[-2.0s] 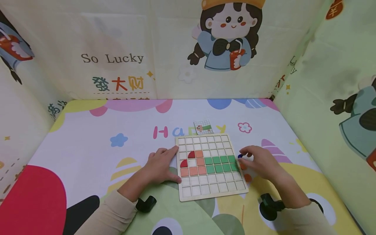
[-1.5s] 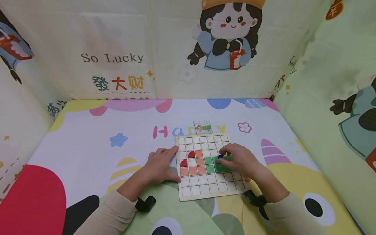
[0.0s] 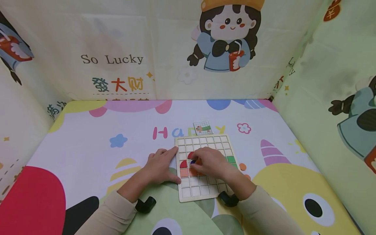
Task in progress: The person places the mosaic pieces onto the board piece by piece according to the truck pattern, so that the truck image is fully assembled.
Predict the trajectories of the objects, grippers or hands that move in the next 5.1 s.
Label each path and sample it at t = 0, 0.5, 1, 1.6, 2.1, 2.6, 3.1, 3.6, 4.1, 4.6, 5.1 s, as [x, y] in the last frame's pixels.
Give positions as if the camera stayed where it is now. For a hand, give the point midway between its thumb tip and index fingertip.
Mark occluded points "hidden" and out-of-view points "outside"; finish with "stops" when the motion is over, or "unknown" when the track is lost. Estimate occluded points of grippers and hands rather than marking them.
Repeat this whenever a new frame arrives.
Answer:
right hand: [191, 166] [190, 166] [189, 165] [188, 165] [189, 165] [191, 163] [208, 160] [225, 162] [238, 163] [242, 167] [242, 167]

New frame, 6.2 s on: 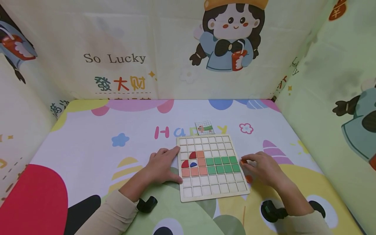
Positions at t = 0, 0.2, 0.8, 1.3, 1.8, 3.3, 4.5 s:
round orange tile: [244, 161] [241, 162] [229, 164] [217, 167] [205, 172] [196, 179] [196, 181]
right hand: [244, 165] [241, 164] [227, 168] [216, 171] [203, 175] [193, 182] [193, 185]

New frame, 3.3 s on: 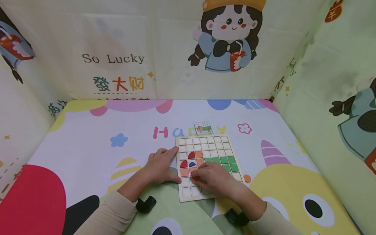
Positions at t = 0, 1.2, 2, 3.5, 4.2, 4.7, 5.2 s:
right hand: [191, 182] [192, 185] [195, 174] [246, 174] [247, 178] stops

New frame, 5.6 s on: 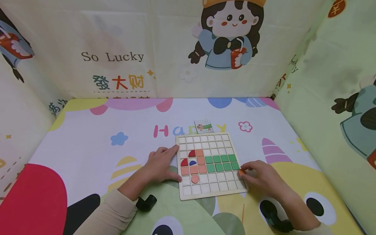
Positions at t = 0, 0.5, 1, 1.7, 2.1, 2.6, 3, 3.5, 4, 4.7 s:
round orange tile: [241, 173] [233, 173] [230, 174] stops
right hand: [242, 175] [233, 176] [230, 176] stops

